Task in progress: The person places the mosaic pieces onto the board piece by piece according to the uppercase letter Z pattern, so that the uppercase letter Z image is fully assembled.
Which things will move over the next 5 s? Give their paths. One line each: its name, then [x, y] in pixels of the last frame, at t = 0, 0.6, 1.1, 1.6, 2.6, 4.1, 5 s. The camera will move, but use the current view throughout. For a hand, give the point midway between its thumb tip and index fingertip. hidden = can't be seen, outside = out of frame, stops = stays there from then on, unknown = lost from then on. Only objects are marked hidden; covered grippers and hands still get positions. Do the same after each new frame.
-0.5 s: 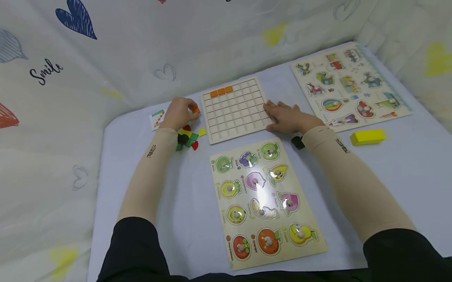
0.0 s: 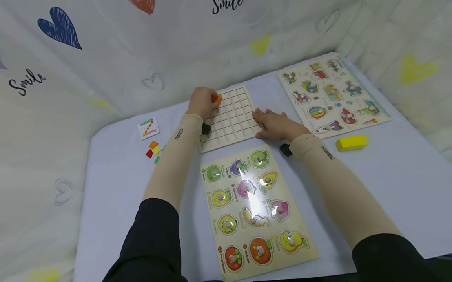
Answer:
orange square tile: [218, 98] [227, 94] stops
orange square tile: [153, 145] [153, 145] [153, 145] [153, 145] [146, 145] [227, 96] [234, 93]
left hand: [224, 99] [233, 94] [228, 95] [198, 110] [157, 142] [234, 97] [237, 95]

